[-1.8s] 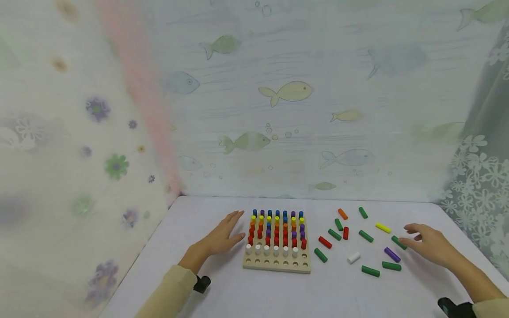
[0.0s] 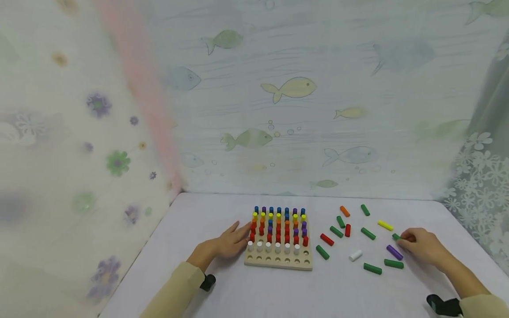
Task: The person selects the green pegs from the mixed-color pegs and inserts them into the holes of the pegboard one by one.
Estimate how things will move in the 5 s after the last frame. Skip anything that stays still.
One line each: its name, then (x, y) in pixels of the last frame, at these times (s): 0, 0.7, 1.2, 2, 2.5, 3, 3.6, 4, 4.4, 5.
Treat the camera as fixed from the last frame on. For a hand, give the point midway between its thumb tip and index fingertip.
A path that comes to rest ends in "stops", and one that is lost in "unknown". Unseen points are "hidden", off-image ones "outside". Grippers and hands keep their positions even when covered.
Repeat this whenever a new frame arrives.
green cylindrical peg: (398, 238) (390, 230) (378, 232) (358, 234) (341, 236) (326, 235) (311, 238) (300, 239) (292, 239) (282, 244)
right hand: (396, 241) (383, 231) (371, 234) (353, 236) (337, 236) (323, 237) (307, 238) (296, 240) (289, 241) (278, 245)

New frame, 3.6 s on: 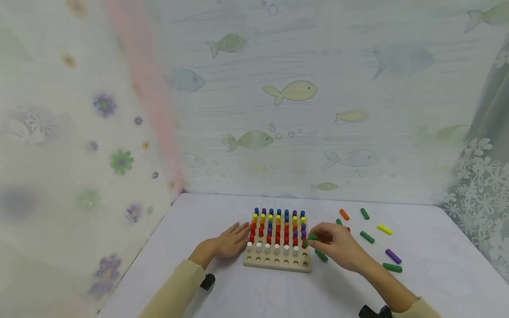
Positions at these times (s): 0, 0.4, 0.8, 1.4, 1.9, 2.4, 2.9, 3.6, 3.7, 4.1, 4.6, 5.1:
green cylindrical peg: (310, 239) (299, 240) (291, 241) (281, 245) (269, 249) (259, 252) (253, 252) (250, 254) stops
right hand: (306, 240) (295, 241) (288, 242) (276, 246) (266, 250) (255, 251) (249, 254) (245, 257) (245, 257) (244, 257) (250, 253) (279, 243)

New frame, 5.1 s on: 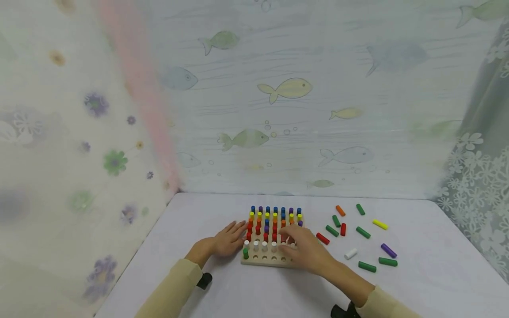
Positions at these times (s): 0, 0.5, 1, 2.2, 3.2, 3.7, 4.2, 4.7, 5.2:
right hand: (276, 241) (307, 227) (327, 220) (360, 203) (361, 210) (360, 211) (360, 209) (362, 210) (358, 216)

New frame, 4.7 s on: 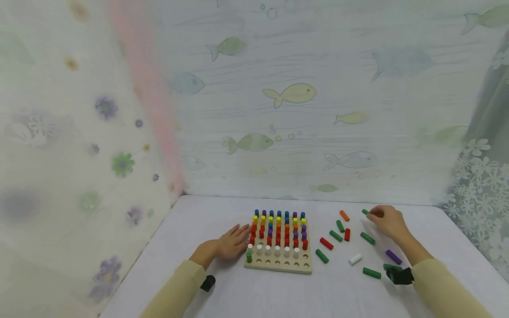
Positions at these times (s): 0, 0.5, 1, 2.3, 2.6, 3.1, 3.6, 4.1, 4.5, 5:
green cylindrical peg: (367, 213) (364, 219) (353, 225) (325, 235) (320, 237) (308, 242) (296, 247) (282, 250) (272, 253) (264, 256)
right hand: (366, 215) (362, 221) (349, 226) (322, 236) (316, 238) (304, 242) (292, 246) (278, 250) (267, 253) (259, 256)

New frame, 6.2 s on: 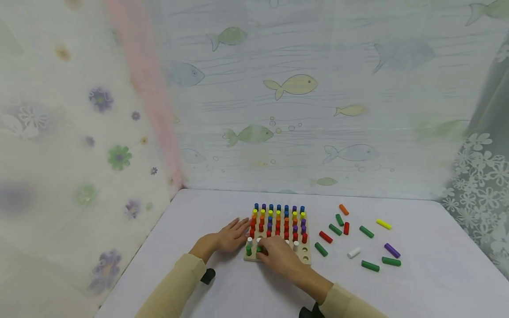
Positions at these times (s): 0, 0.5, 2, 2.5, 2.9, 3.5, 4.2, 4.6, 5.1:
right hand: (253, 254) (253, 254) (308, 237) (328, 235) (345, 233) (362, 228) stops

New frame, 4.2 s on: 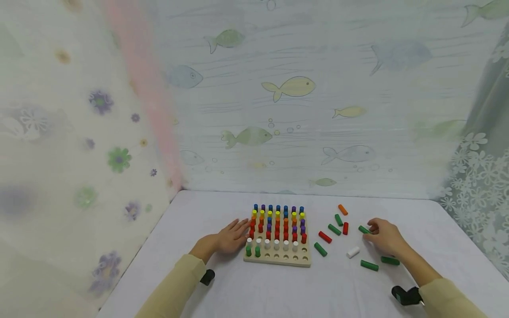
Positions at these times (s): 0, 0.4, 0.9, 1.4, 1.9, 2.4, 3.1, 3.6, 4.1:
green cylindrical peg: (365, 231) (364, 231) (364, 229) (362, 225) (356, 224) (348, 226) (333, 234) (323, 237) (313, 239)
right hand: (363, 230) (363, 230) (362, 230) (361, 227) (354, 226) (344, 228) (329, 235) (319, 239) (308, 240)

